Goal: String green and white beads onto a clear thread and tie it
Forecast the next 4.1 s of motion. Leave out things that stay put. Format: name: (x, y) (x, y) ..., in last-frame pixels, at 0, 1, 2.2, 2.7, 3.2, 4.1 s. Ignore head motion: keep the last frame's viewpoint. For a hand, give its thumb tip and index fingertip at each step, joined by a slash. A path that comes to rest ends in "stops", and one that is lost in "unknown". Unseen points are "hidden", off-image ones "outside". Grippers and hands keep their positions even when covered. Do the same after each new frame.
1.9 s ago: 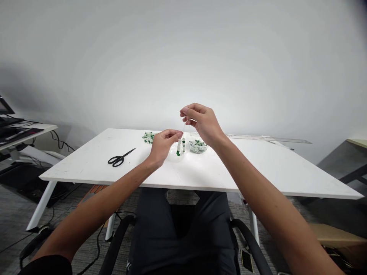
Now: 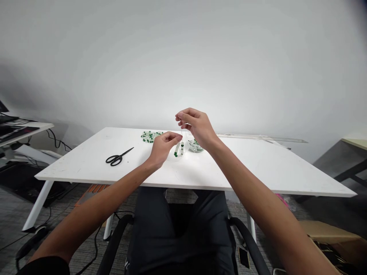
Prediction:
strand of green and white beads on clear thread: (179, 150) (178, 152) (178, 153) (179, 156) (188, 155) (184, 169)
left hand: (181, 137)/(182, 138) (180, 137)/(180, 140) (182, 140)/(182, 143) (182, 144)/(182, 146) (144, 147)/(145, 149) (174, 155)/(172, 157)
right hand: (180, 114)/(180, 119) (184, 116)/(182, 121) (184, 140)/(182, 141) (185, 143)/(184, 145) (188, 142)/(187, 145) (175, 153)/(176, 157)

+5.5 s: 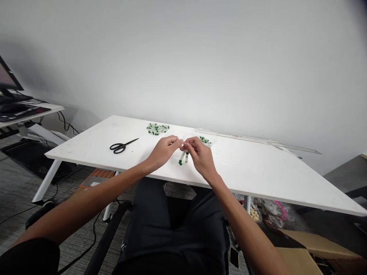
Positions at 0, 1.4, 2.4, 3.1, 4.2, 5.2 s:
strand of green and white beads on clear thread: (183, 157) (188, 174) (187, 175) stops
black scissors: (123, 145) (123, 147) (163, 175) (167, 172) stops
left hand: (182, 140)/(181, 149) (121, 150)/(117, 150) (167, 185)/(166, 181) (169, 180)/(168, 180) (174, 178)/(166, 180) (171, 177)/(163, 180)
right hand: (188, 143)/(185, 145) (179, 158)/(181, 163) stops

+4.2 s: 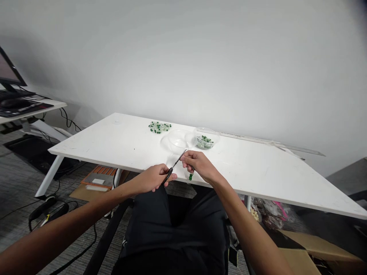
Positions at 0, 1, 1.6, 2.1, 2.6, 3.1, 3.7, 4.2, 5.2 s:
strand of green and white beads on clear thread: (191, 176) (191, 176) (194, 169) (192, 142) (192, 134) (195, 138) (196, 138) (195, 137) (190, 132)
black scissors: (171, 170) (171, 169) (143, 138) (126, 139) (131, 139) stops
left hand: (177, 177)/(169, 179) (175, 176)/(166, 178) (144, 144)/(139, 144) (122, 141)/(117, 143) (166, 126)/(167, 121) (189, 122)/(192, 124) (191, 119)/(190, 122) (191, 117)/(190, 119) (184, 100)/(183, 101)
right hand: (181, 158)/(185, 163) (182, 159)/(185, 162) (189, 150)/(189, 153) (190, 122)/(190, 126) (190, 118)/(190, 120) (192, 122)/(193, 127) (194, 121)/(195, 126) (194, 119)/(192, 122) (191, 121)/(190, 123)

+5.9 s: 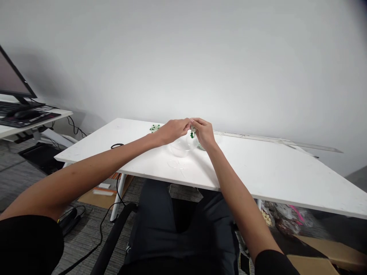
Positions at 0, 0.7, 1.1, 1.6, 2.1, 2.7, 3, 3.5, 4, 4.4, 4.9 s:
left hand: (188, 128)/(186, 130) (185, 121)/(185, 121) (187, 122)/(185, 123) (187, 122)/(186, 123) (186, 123)/(185, 124) (186, 123)/(185, 123) (188, 122)/(186, 124) (188, 122)/(184, 124) (186, 123)/(183, 125) stops

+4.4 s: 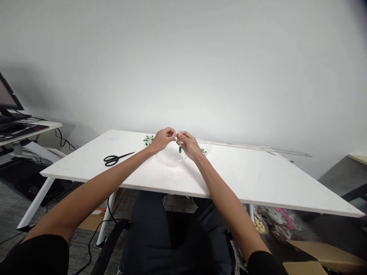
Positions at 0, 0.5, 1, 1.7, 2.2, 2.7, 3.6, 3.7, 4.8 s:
right hand: (180, 135)/(179, 136) (179, 135)/(177, 137) (179, 135)/(176, 137) (179, 135)/(178, 137) (179, 136)/(178, 137) (176, 137)/(175, 140) (176, 139)/(175, 143) (176, 139)/(175, 142) (177, 136)/(175, 138)

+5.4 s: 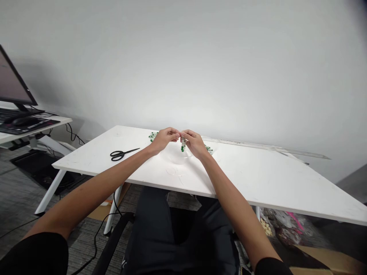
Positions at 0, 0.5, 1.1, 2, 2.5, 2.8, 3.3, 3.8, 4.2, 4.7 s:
strand of green and white beads on clear thread: (183, 145) (184, 146) (183, 146) (184, 146) (184, 146) (184, 146) (184, 145) (185, 146) (187, 145) (190, 143)

